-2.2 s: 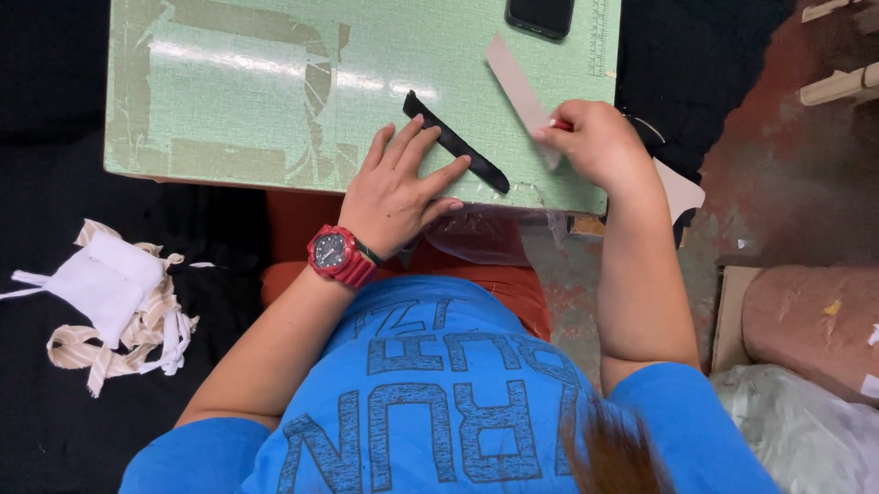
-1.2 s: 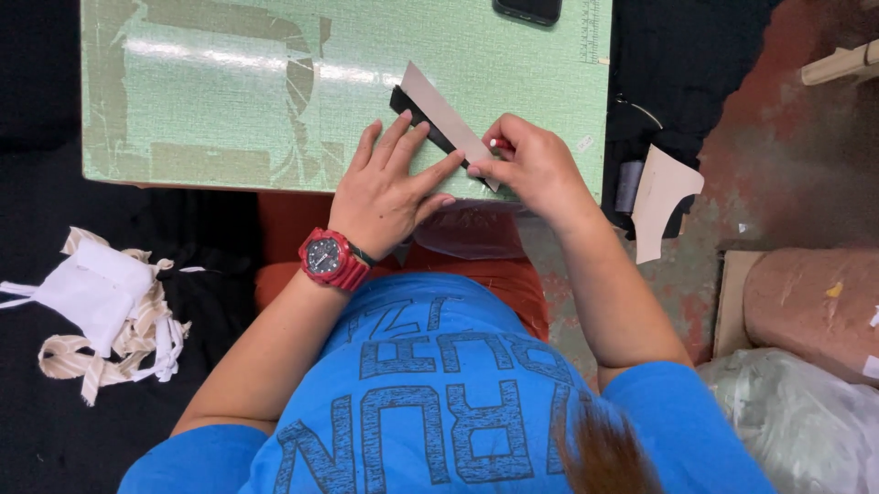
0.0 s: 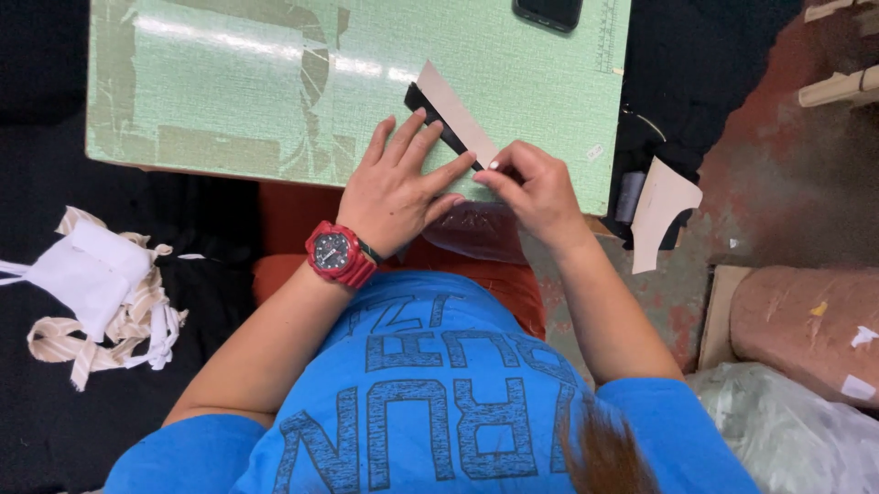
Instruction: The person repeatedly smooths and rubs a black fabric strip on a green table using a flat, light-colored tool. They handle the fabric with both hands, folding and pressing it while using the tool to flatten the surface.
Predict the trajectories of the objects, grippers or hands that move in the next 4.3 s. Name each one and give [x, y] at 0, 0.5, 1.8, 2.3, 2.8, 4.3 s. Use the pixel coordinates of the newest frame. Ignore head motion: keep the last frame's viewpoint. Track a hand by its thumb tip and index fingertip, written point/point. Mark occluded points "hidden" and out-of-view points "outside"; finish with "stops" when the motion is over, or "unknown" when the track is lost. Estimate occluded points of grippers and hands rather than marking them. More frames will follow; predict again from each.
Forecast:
red marking pencil: [496, 166] [432, 80] [558, 46] [584, 83] [486, 118] [431, 124]
black fabric strip: [450, 137] [450, 137] [457, 155] [449, 136] outside outside
left hand: [468, 198]/[475, 153] [463, 196]/[459, 164] [441, 161]/[435, 146] [446, 129]/[442, 110] [475, 214]/[479, 162] [437, 218]/[424, 167]
right hand: [479, 175]/[492, 167] [423, 83]/[422, 90] [549, 36]/[551, 49] [583, 69]/[574, 81] [471, 119]/[470, 117] [408, 126]/[431, 128]

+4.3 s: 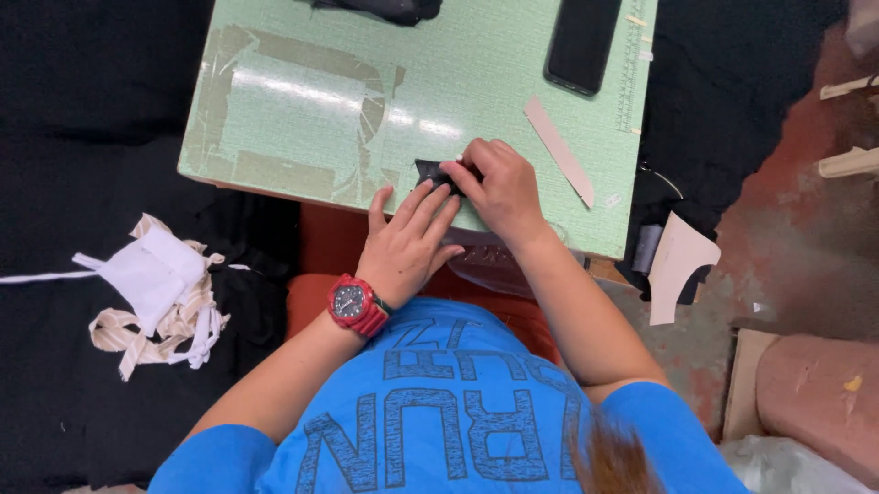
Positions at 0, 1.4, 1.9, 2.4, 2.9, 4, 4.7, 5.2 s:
red marking pencil: [466, 163] [593, 147] [594, 146] [593, 146] [600, 144] hidden [539, 191] [582, 209]
black fabric strip: hidden outside outside outside outside [468, 187] [468, 185] [486, 190]
left hand: [465, 246]/[457, 199] outside outside outside outside [426, 191]/[420, 187] [425, 175]/[409, 180] [460, 182]/[451, 182]
right hand: [445, 164]/[465, 167] [580, 146]/[581, 152] [581, 145]/[580, 152] [579, 145]/[580, 151] [584, 142]/[584, 149] [510, 199]/[519, 196] [507, 190]/[532, 197] [518, 194]/[503, 177]

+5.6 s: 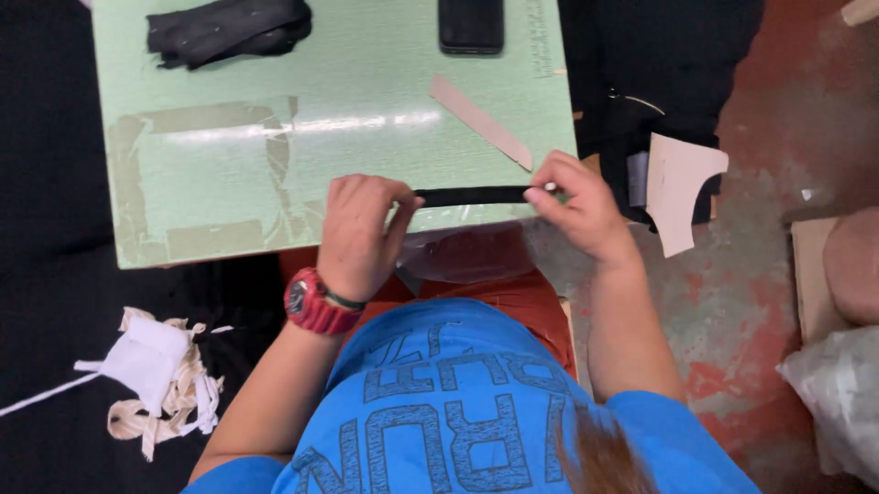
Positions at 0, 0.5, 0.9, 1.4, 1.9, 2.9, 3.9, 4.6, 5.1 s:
beige cardboard template strip: [481, 122] [481, 122] [481, 122] [481, 122] [472, 119] [445, 132] [391, 163] stops
red marking pencil: [552, 187] [577, 190] [561, 184] [531, 173] [515, 122] [488, 126] [428, 138] [472, 120] [462, 169]
black fabric strip: [472, 195] [565, 181] [521, 179] [449, 176] [401, 183] [396, 173] [394, 181] stops
left hand: [417, 197]/[409, 201] [564, 185]/[558, 191] [591, 200]/[583, 198] [384, 183]/[393, 181] [372, 196]/[378, 202] [431, 226]/[415, 181] stops
right hand: [526, 193]/[528, 191] [562, 184]/[563, 188] [563, 188]/[566, 192] [496, 172]/[519, 177] [487, 146]/[514, 127] [462, 156]/[467, 132] [409, 169]/[413, 159] [469, 129]/[457, 119] [447, 176]/[445, 171]

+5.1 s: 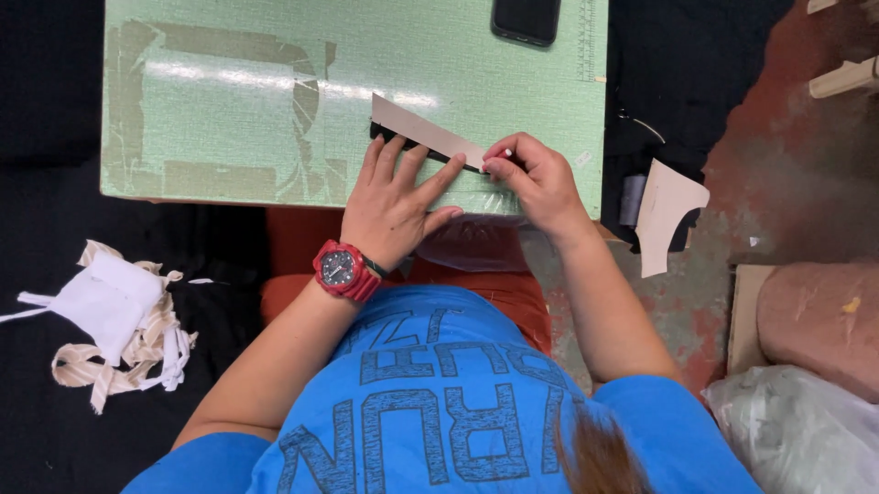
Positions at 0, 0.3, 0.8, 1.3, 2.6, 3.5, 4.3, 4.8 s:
beige cardboard template strip: [431, 134] [431, 134] [431, 134] [431, 134] [392, 121] [471, 97] stops
red marking pencil: [504, 155] [501, 159] [504, 155] [425, 103] [438, 99] [494, 108] [395, 140] [436, 125]
black fabric strip: [431, 154] [431, 154] [431, 154] [431, 154] [431, 154] [439, 147] [380, 137] [380, 137]
left hand: [465, 209]/[462, 155] [465, 209]/[463, 155] [465, 208]/[462, 154] [457, 213]/[439, 155] [429, 233]/[416, 164] [396, 163]/[381, 123] [406, 218]/[395, 163] [427, 221]/[421, 153]
right hand: [488, 160]/[485, 154] [482, 162]/[483, 160] [488, 157]/[489, 155] [409, 98]/[408, 109] [422, 98]/[423, 99] [472, 113]/[474, 105] [378, 145]/[391, 141] [417, 128]/[426, 128]

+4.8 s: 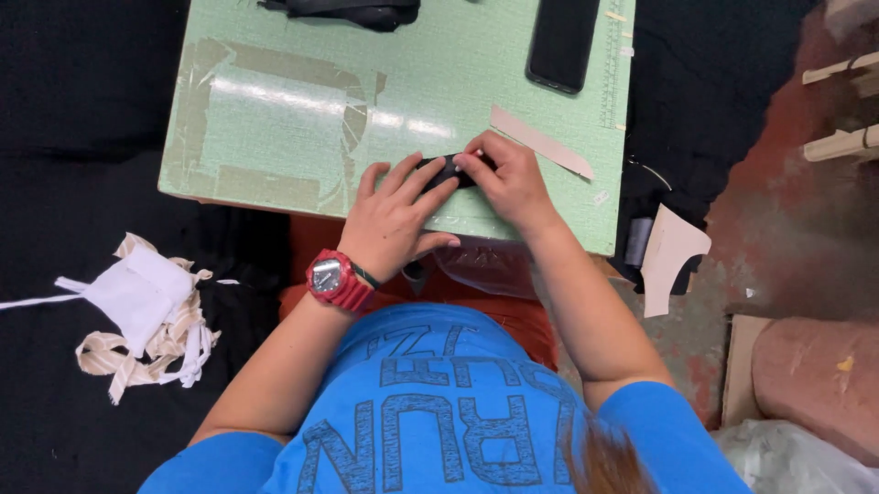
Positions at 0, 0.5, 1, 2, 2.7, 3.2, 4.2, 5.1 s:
beige cardboard template strip: [541, 143] [541, 143] [541, 143] [557, 124] [566, 117] [553, 126] [545, 133] [545, 133]
black fabric strip: [450, 170] [450, 170] [450, 170] [505, 153] outside outside stops
black fabric strip: outside outside outside outside outside [459, 42] [465, 192] [479, 191]
left hand: [457, 242]/[458, 179] [458, 242]/[457, 180] [460, 239]/[458, 180] [489, 164]/[474, 144] outside [506, 37]/[525, 32] [425, 191]/[405, 191] [441, 175]/[416, 178]
right hand: [457, 156]/[464, 157] [460, 148]/[473, 153] [500, 157]/[499, 151] [575, 137]/[579, 138] [566, 136]/[571, 141] [577, 135]/[570, 124] [513, 203]/[517, 203] [511, 199]/[504, 179]

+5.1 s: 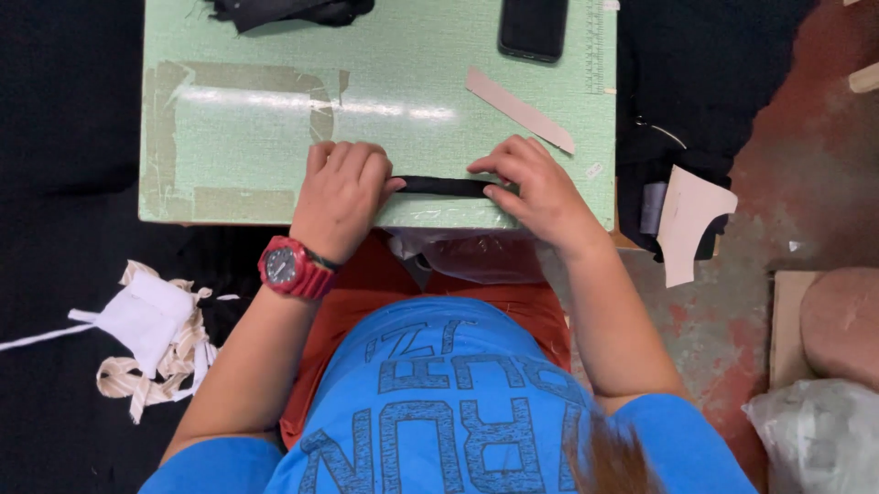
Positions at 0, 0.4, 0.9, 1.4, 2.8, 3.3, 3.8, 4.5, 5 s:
beige cardboard template strip: [521, 111] [521, 111] [521, 111] [521, 111] [485, 119] [438, 150] stops
red marking pencil: hidden hidden hidden hidden [551, 121] [502, 141] [503, 148] [520, 161] [505, 168]
black fabric strip: [444, 185] [481, 188] [593, 179] hidden [440, 163] stops
left hand: [405, 173]/[380, 180] [445, 181]/[449, 182] [569, 174]/[562, 181] [624, 202]/[632, 194] [446, 200]/[466, 172] [469, 213]/[468, 171] [469, 213]/[470, 171] [479, 226]/[472, 171] [480, 226]/[472, 170]
right hand: [485, 188]/[475, 168] [508, 194]/[516, 188] [623, 180]/[625, 185] [594, 200]/[595, 198] [528, 136]/[531, 124] [478, 161]/[480, 146] [477, 165]/[479, 149] [498, 167]/[494, 154] [490, 168]/[486, 174]

